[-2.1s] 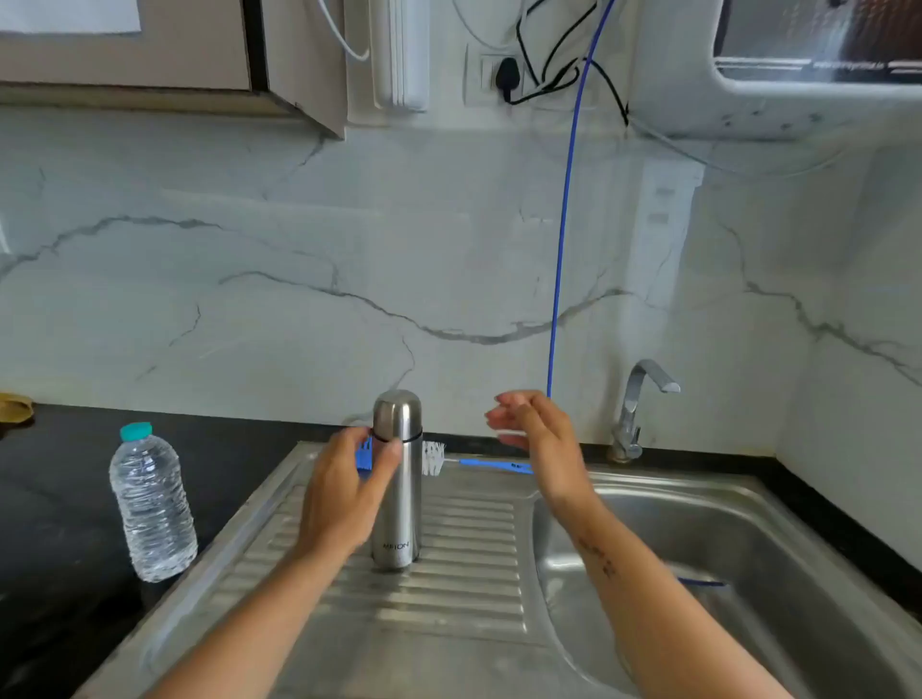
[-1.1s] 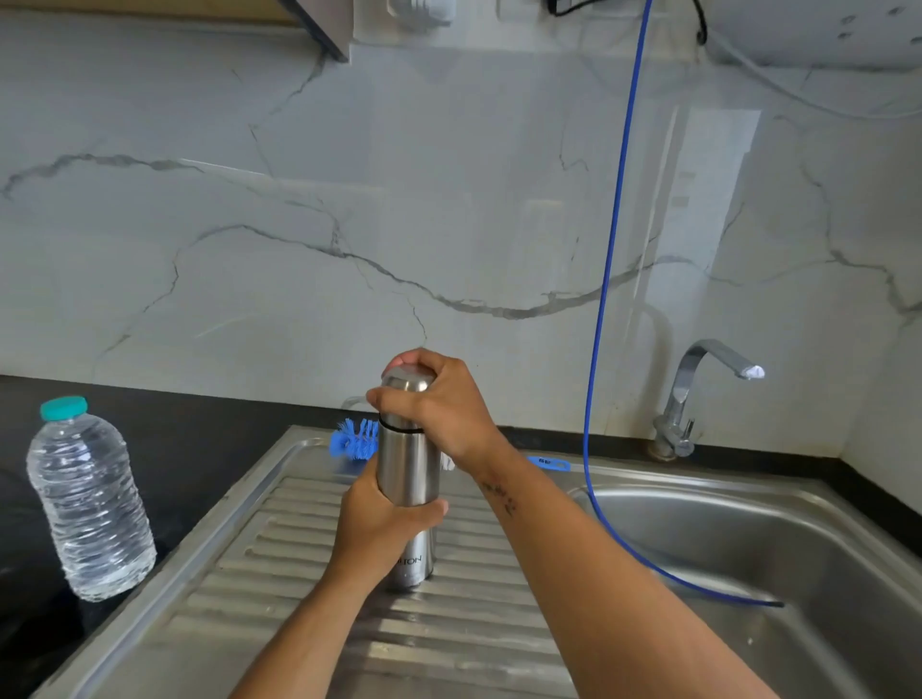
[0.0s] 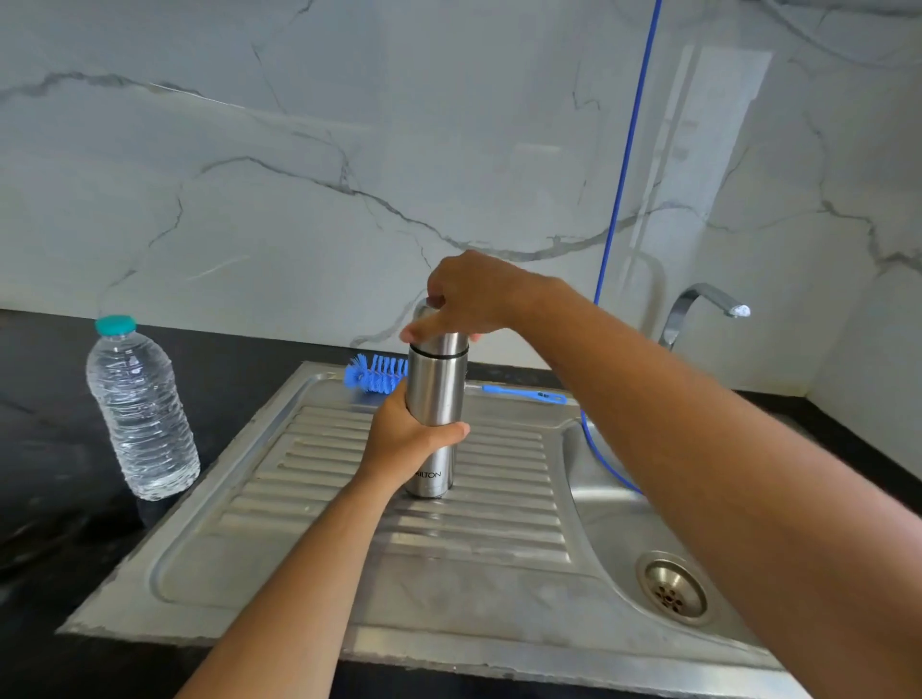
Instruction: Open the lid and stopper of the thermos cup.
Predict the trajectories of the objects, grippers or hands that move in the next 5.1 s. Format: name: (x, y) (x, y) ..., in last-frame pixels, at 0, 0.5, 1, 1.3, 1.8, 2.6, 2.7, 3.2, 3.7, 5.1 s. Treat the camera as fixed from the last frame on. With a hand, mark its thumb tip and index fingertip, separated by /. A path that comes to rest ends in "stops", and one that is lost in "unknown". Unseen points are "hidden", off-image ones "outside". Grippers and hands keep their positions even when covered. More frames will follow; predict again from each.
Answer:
stainless steel thermos body: (434, 424) (434, 424) (435, 422) (434, 424) (433, 424) (434, 418) (434, 419) (426, 416) (377, 401) (369, 402)
steel thermos lid cup: (439, 329) (441, 328) (442, 327) (443, 327) (444, 324) (539, 439) (535, 444) (530, 453) stops
black thermos stopper: hidden hidden hidden hidden hidden (436, 321) (436, 321) (436, 321) (368, 301) (367, 305)
left hand: (467, 432)/(445, 394) (466, 433)/(446, 394) (466, 430)/(446, 393) (466, 430)/(446, 393) (466, 431)/(445, 391) (467, 430)/(444, 392) (466, 430)/(444, 392) (456, 423)/(428, 384) (411, 402)/(376, 372) (402, 407)/(371, 369)
right hand: (409, 335)/(443, 319) (436, 333)/(424, 311) (414, 336)/(444, 312) (405, 340)/(438, 315) (412, 332)/(436, 302) (515, 445)/(544, 411) (512, 452)/(540, 414) (496, 379)/(523, 363) (339, 293)/(381, 292) (350, 321)/(354, 300)

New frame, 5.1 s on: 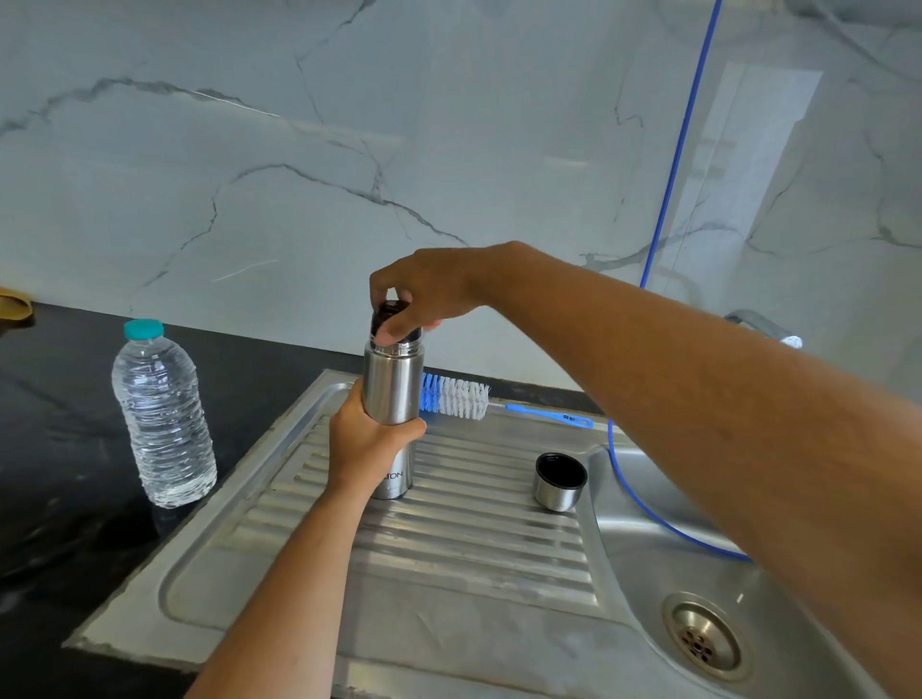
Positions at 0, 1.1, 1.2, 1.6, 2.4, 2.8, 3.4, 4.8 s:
stainless steel thermos body: (392, 419) (391, 420) (392, 420) (393, 419) (393, 418) (393, 418) (373, 402) (449, 375)
black thermos stopper: (395, 319) (396, 323) (396, 324) (397, 322) (398, 322) (401, 320) (484, 302) (478, 466)
left hand: (425, 426)/(395, 385) (423, 426)/(396, 388) (423, 426)/(396, 389) (423, 426)/(396, 388) (423, 426)/(396, 387) (423, 425)/(396, 386) (408, 419)/(375, 382) (488, 402)/(448, 355)
right hand: (378, 335)/(383, 313) (362, 323)/(404, 312) (368, 322)/(406, 315) (365, 322)/(401, 311) (373, 327)/(396, 315) (363, 326)/(400, 314) (470, 291)/(496, 297) (470, 350)/(494, 329)

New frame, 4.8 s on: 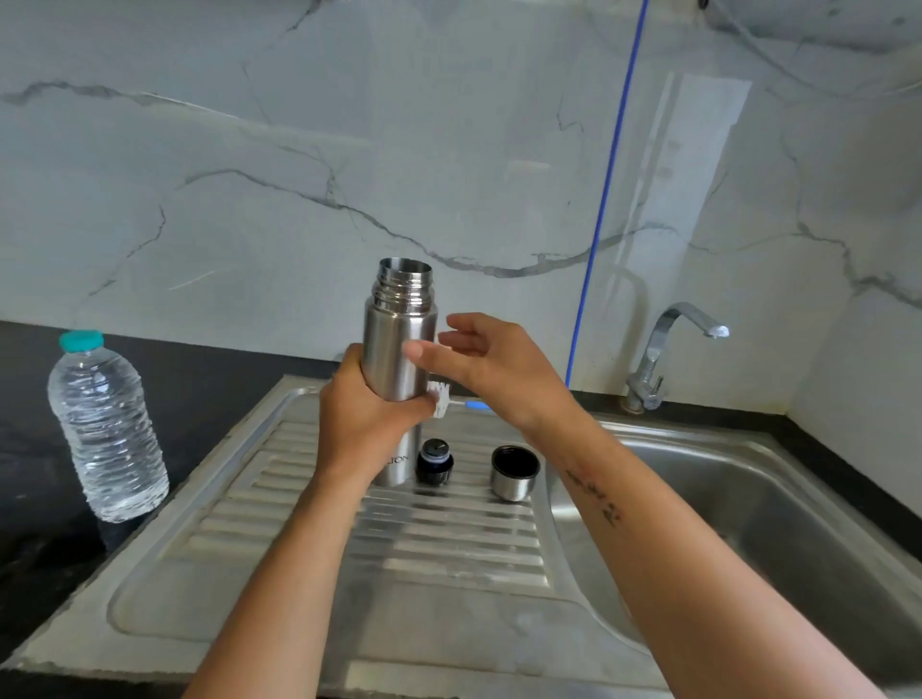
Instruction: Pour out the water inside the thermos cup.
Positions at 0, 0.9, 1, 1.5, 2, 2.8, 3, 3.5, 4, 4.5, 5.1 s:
stainless steel thermos body: (396, 375) (695, 490) (696, 505) (684, 521) (685, 519) (684, 513) (685, 511) (686, 508) (687, 504) stops
left hand: (434, 399)/(395, 355) (604, 574)/(595, 526) (602, 588)/(601, 550) (592, 598)/(594, 594) (596, 602)/(593, 594) (593, 602)/(591, 595) stops
right hand: (408, 349)/(437, 328) (653, 481)/(674, 445) (650, 501)/(668, 460) (644, 538)/(642, 492) (642, 540)/(634, 489) (640, 534)/(629, 480) (641, 534)/(629, 479) (640, 530)/(629, 476) (640, 527)/(629, 472) stops

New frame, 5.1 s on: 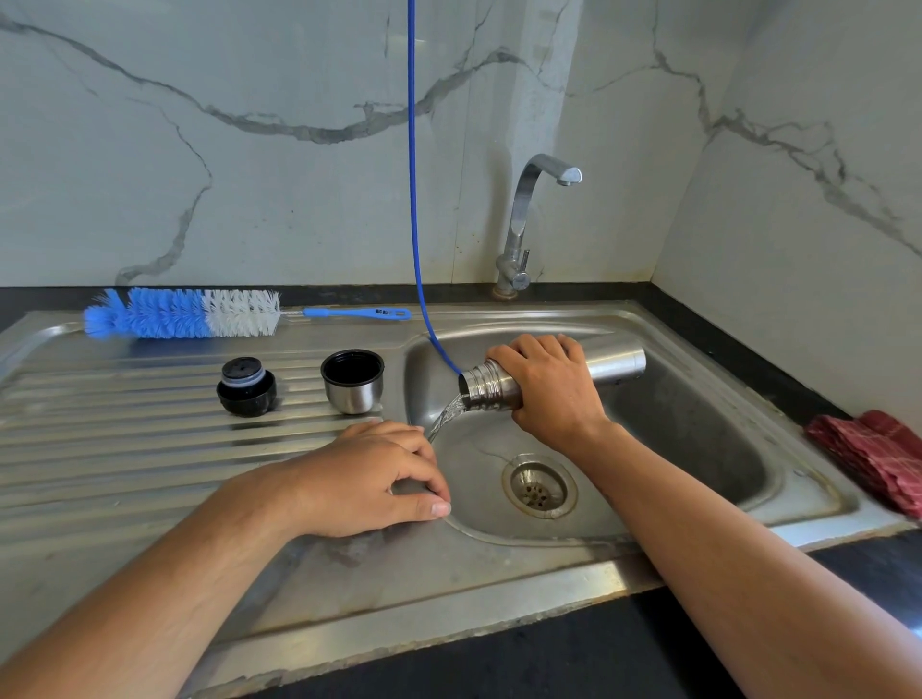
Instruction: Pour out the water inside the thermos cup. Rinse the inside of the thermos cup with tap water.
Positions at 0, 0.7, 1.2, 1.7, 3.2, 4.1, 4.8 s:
stainless steel thermos body: (553, 373) (553, 367) (550, 360) (527, 362) (547, 362) (526, 354) (542, 354)
left hand: (446, 507)/(449, 503) (445, 506)/(449, 502) (450, 508)/(449, 501) (446, 507)/(450, 504) (445, 510)/(449, 504) (519, 248)/(512, 247) (533, 258)/(526, 256)
right hand: (510, 407)/(493, 355) (515, 405)/(491, 358) (523, 405)/(487, 363) (504, 412)/(463, 381) (516, 403)/(486, 352) (505, 333)/(546, 318) (518, 322)/(552, 304)

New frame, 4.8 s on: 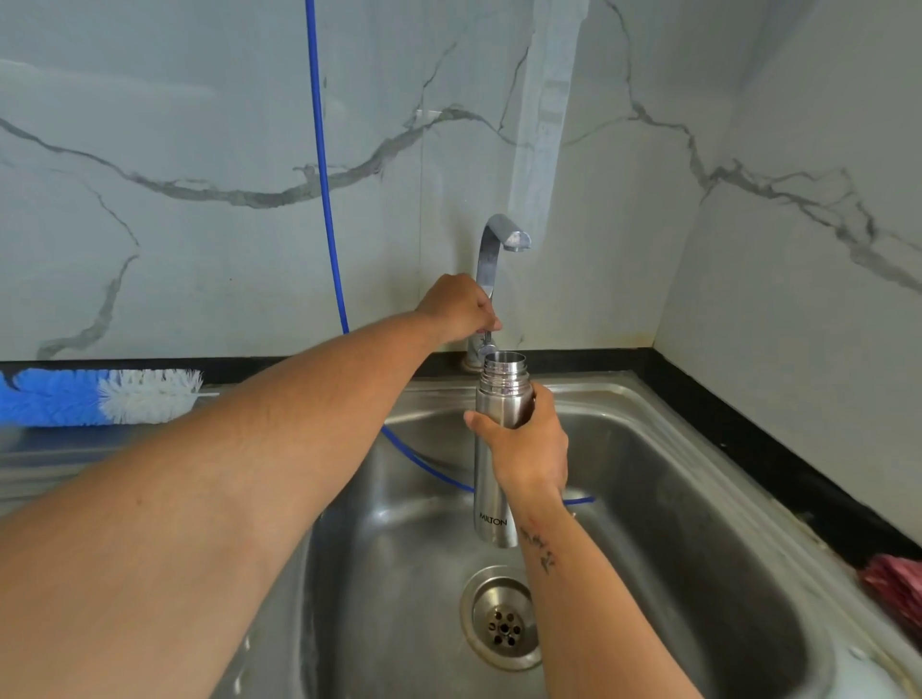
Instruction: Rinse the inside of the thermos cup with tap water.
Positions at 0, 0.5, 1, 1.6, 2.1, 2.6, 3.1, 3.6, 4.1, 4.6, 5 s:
stainless steel thermos body: (501, 450) (497, 449) (497, 452) (495, 452) (494, 453) (493, 455) (493, 453) (496, 450) (427, 409) (310, 383) outside
chrome faucet handle: (487, 334) (471, 353) (472, 352) (470, 352) (470, 353) (469, 348) (483, 337) (488, 338) (478, 337) (468, 335) (458, 334)
left hand: (499, 329)/(492, 326) (466, 358)/(458, 356) (469, 357)/(457, 359) (469, 356)/(456, 358) (469, 355)/(456, 357) (460, 352)/(456, 347) (484, 329)/(478, 324) (493, 304)/(491, 309) (425, 433)/(383, 359) (347, 448)/(291, 376) (44, 390)/outside
right hand: (471, 409)/(516, 385) (466, 415)/(510, 389) (464, 417)/(511, 388) (463, 418)/(512, 388) (461, 418)/(510, 389) (460, 418)/(508, 389) (463, 416)/(507, 389) (467, 408)/(507, 385) (416, 364)/(443, 334) (336, 328)/(349, 294) (312, 376)/(307, 375)

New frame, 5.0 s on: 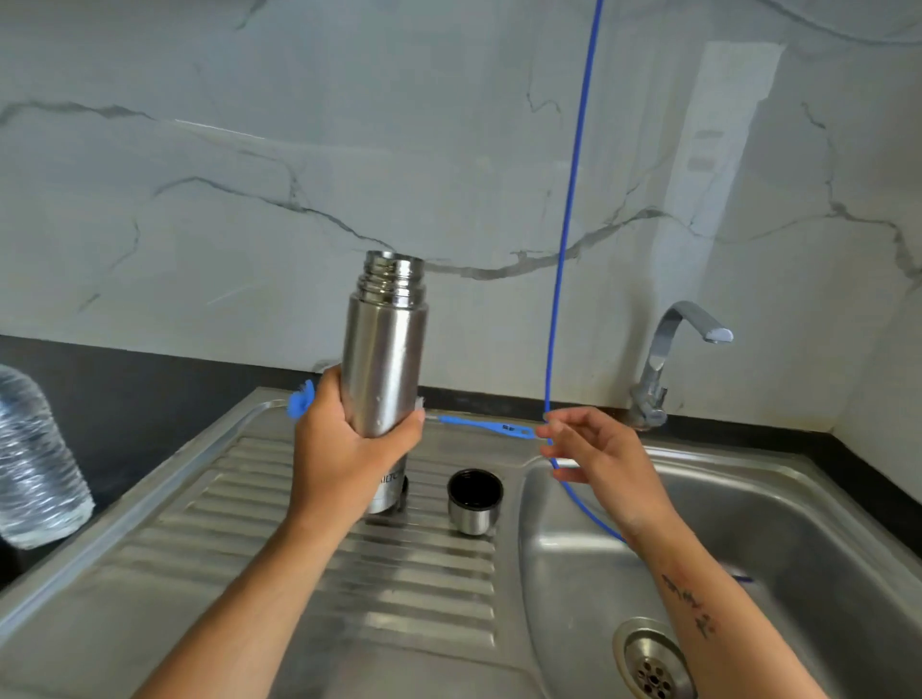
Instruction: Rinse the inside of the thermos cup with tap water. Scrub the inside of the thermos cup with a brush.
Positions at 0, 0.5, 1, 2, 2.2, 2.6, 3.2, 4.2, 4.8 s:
stainless steel thermos body: (380, 383) (340, 380) (316, 383) (266, 415) (274, 416) (285, 413) (316, 414) stops
blue and white bottle brush: (429, 418) (429, 418) (403, 410) (466, 248) (454, 251) (454, 254) (479, 292) (455, 313) (420, 317)
left hand: (421, 415)/(376, 373) (378, 408)/(330, 370) (351, 414)/(300, 360) (287, 452)/(258, 392) (294, 451)/(265, 389) (301, 454)/(290, 384) (307, 461)/(318, 389) (322, 456)/(321, 384) (330, 453)/(318, 383)
right hand: (546, 424)/(540, 422) (494, 433)/(489, 446) (481, 420)/(504, 415) (559, 216)/(582, 215) (550, 210)/(568, 201) (541, 195)/(561, 190) (549, 216)/(565, 218) (526, 268)/(554, 249) (504, 264)/(534, 246)

